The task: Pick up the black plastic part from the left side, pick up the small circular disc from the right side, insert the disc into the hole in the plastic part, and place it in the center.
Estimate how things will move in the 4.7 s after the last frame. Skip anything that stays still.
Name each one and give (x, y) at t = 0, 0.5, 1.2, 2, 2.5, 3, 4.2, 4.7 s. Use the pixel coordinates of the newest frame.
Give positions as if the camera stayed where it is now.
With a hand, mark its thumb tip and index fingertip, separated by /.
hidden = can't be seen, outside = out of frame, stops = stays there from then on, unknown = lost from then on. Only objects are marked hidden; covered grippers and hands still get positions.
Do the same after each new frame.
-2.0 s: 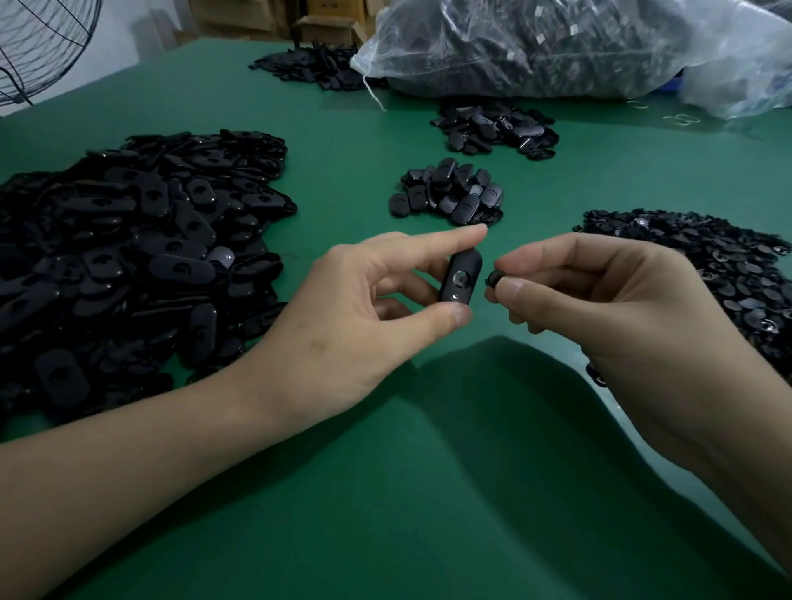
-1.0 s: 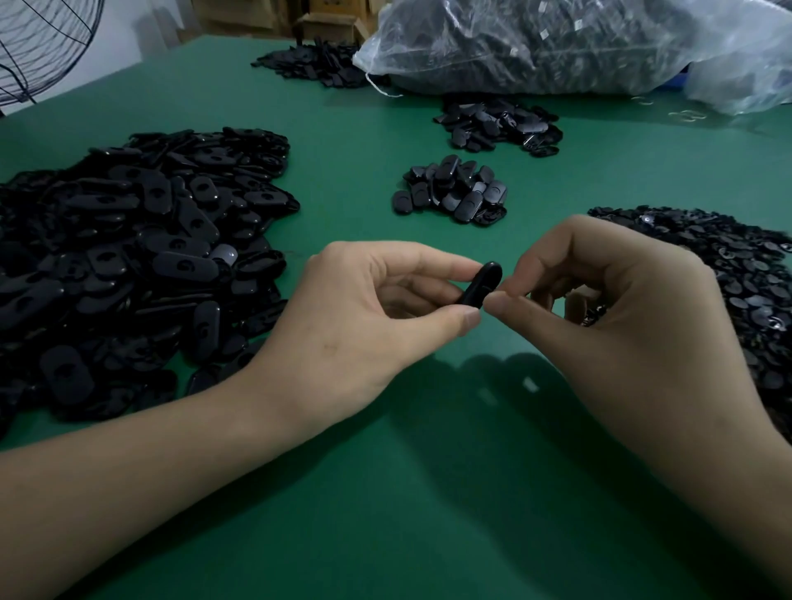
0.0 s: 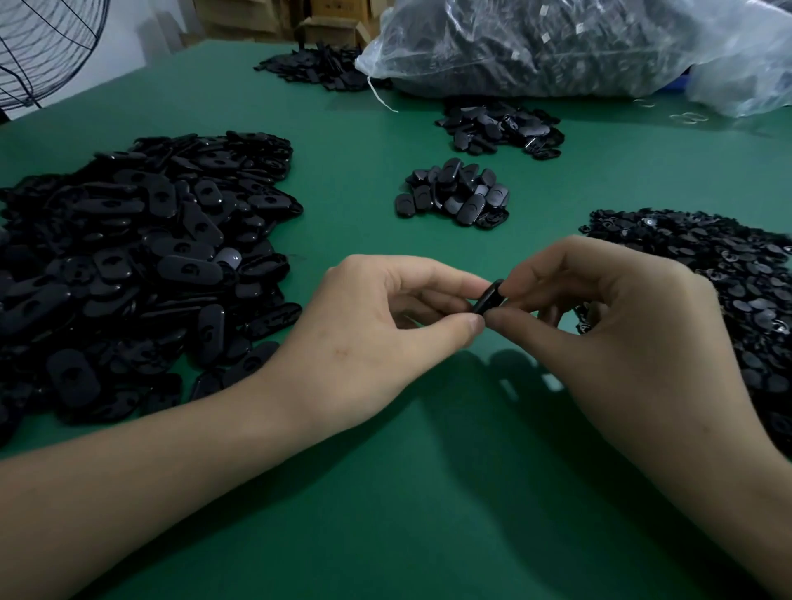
black oval plastic part: (489, 297) (469, 283) (485, 283) (491, 276) (500, 287) (507, 294) (482, 211) (453, 195)
left hand: (473, 327)/(491, 297) (464, 293)/(470, 279) (466, 299)/(488, 277) (463, 264)/(477, 261) (470, 275)/(479, 279) (463, 288)/(473, 294) (491, 252)/(491, 194) (442, 161)/(416, 152)
right hand: (488, 321)/(506, 306) (487, 303)/(481, 301) (485, 314)/(493, 297) (490, 307)/(509, 293) (493, 317)/(508, 301) (479, 335)/(507, 309) (540, 252)/(539, 244) (565, 276)/(564, 274)

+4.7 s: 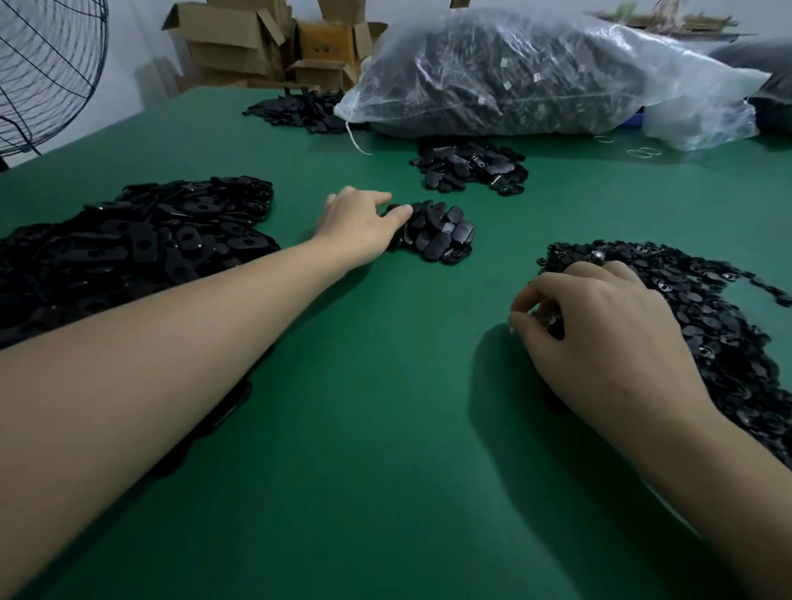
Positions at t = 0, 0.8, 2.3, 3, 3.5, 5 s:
black oval plastic part: (405, 242) (378, 222) stops
black oval plastic part: hidden hidden hidden hidden (397, 320) (425, 319)
small black disc: hidden hidden (453, 338) (450, 332) (451, 314) hidden
left hand: (409, 201)/(388, 192) (250, 238)/(254, 232) (281, 247)/(287, 237) (275, 251)/(284, 241) (386, 317)/(405, 290) (418, 347)/(423, 313)
right hand: (515, 309)/(515, 307) (526, 320)/(526, 321) (449, 349)/(447, 337) (450, 347)/(450, 326) (464, 319)/(448, 320) (433, 343)/(434, 344)

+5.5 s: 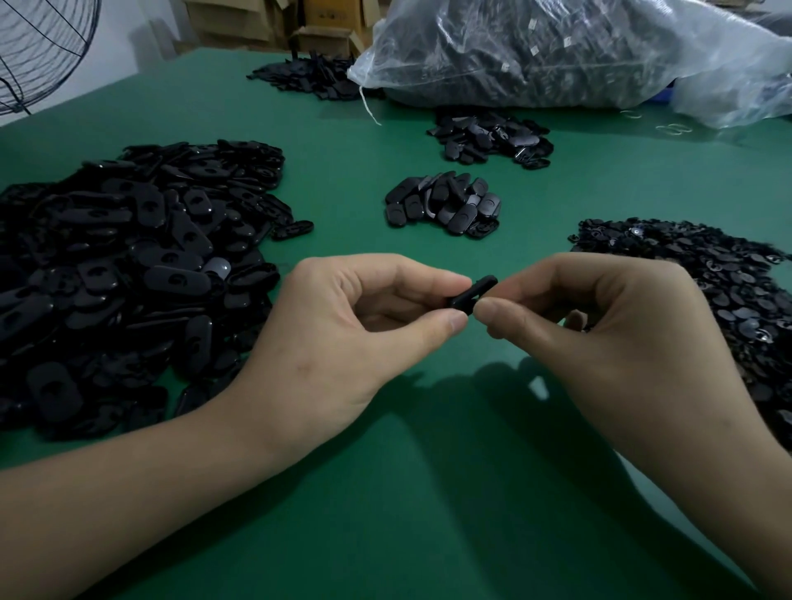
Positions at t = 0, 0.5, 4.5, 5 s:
black oval plastic part: (471, 294) (471, 282) (471, 294) (506, 309)
right hand: (481, 311)/(486, 321) (478, 295)/(486, 306) (491, 331)/(506, 306) (502, 348)/(508, 313)

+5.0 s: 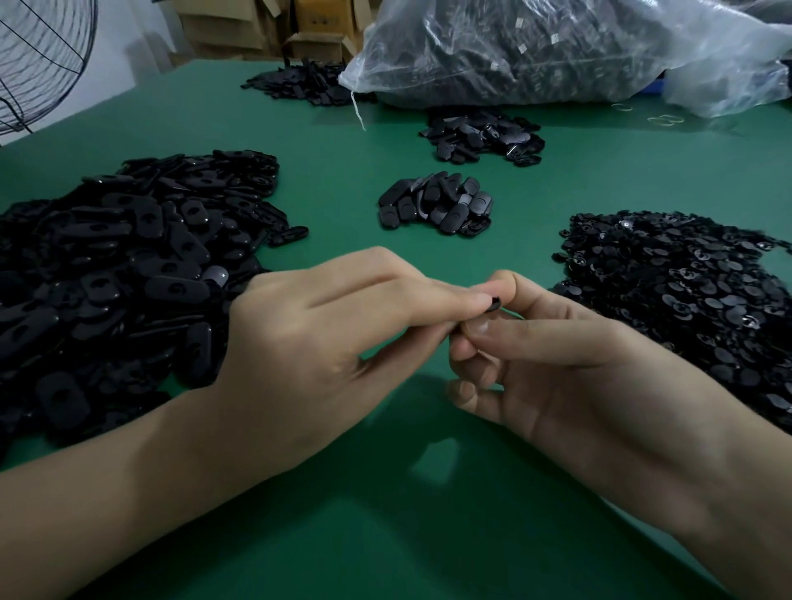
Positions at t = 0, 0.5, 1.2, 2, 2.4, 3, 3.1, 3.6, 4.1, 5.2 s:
black oval plastic part: (488, 306) (442, 296) (461, 294) hidden hidden hidden hidden hidden hidden hidden
black oval plastic part: (288, 235) (288, 235) (288, 235) (287, 236) (287, 236) (326, 220) (389, 236) (451, 291) (457, 300) (453, 284)
small black disc: hidden hidden hidden hidden (546, 303) (498, 293) (497, 284) (504, 269) (492, 288) (515, 270)
right hand: (484, 342)/(491, 309) (460, 314)/(477, 311) (491, 285)/(479, 304) (547, 294)/(552, 289) (549, 296)/(546, 295) (493, 296)/(511, 294) (491, 292)/(503, 286) (522, 281)/(499, 271) (507, 313)/(496, 277) (521, 269)/(518, 267)

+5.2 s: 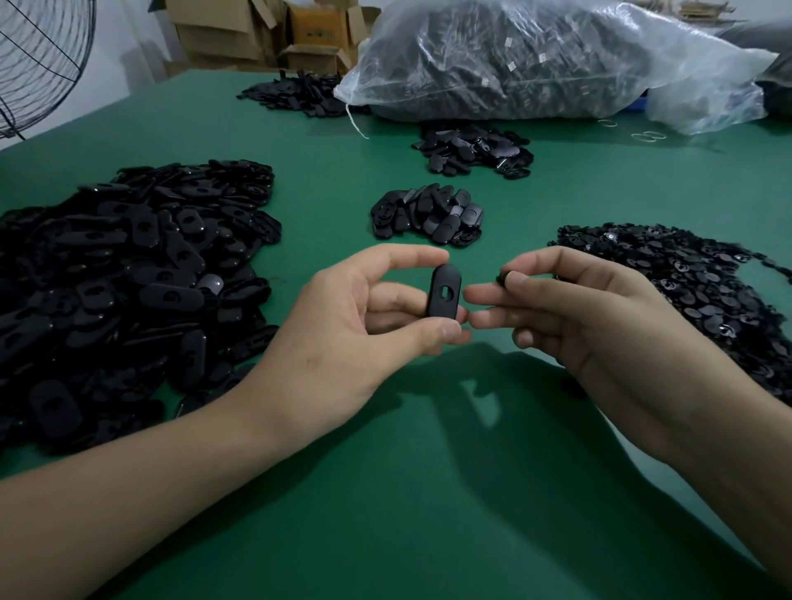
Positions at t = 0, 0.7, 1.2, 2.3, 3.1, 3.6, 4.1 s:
black oval plastic part: (444, 293) (450, 293) (457, 299) (433, 277) (459, 294) (462, 304) (457, 310)
small black disc: (504, 280) (479, 288) (463, 304) hidden hidden hidden hidden
left hand: (459, 326)/(452, 254) (445, 326)/(445, 310) (457, 336)/(458, 323) (428, 288)/(440, 280) (443, 309)/(461, 294) (452, 287)/(459, 285) (443, 301)/(449, 299)
right hand: (509, 279)/(507, 277) (495, 292)/(481, 293) (471, 307)/(474, 308) (468, 319)/(429, 274) (469, 323)/(471, 305) (477, 332)/(483, 304) (467, 345)/(487, 314)

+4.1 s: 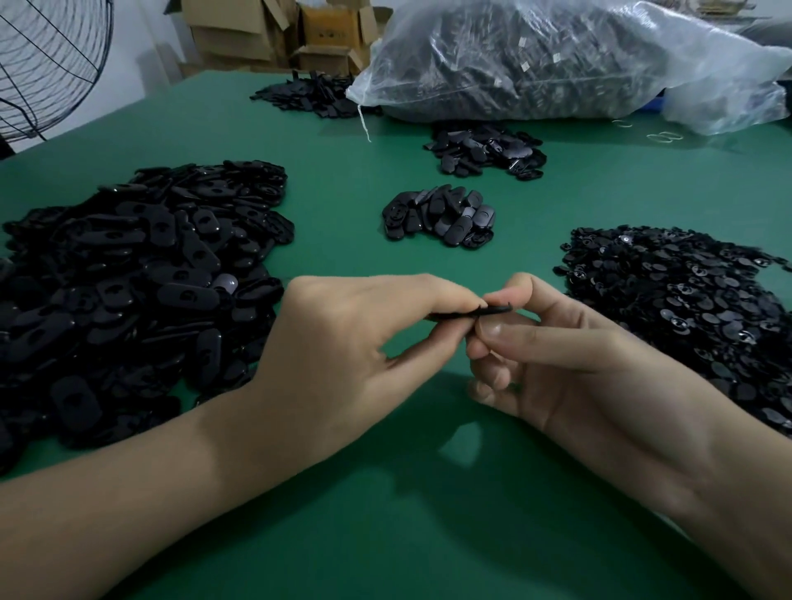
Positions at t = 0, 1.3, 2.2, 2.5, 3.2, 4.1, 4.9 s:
black oval plastic part: (470, 313) (409, 205) hidden hidden hidden hidden hidden
black oval plastic part: hidden hidden (272, 291) (276, 293) (449, 296) (444, 306) (298, 259)
left hand: (457, 304)/(463, 302) (435, 213)/(415, 187) (277, 304)/(272, 282) (279, 301)/(288, 290) (443, 301)/(454, 284) (433, 315)/(444, 310) (299, 252)/(302, 251)
right hand: (481, 349)/(500, 318) (554, 297)/(553, 277) (539, 307)/(530, 292) (535, 315)/(538, 314) (510, 301)/(483, 286) (510, 314)/(494, 297) (495, 320)/(487, 306)

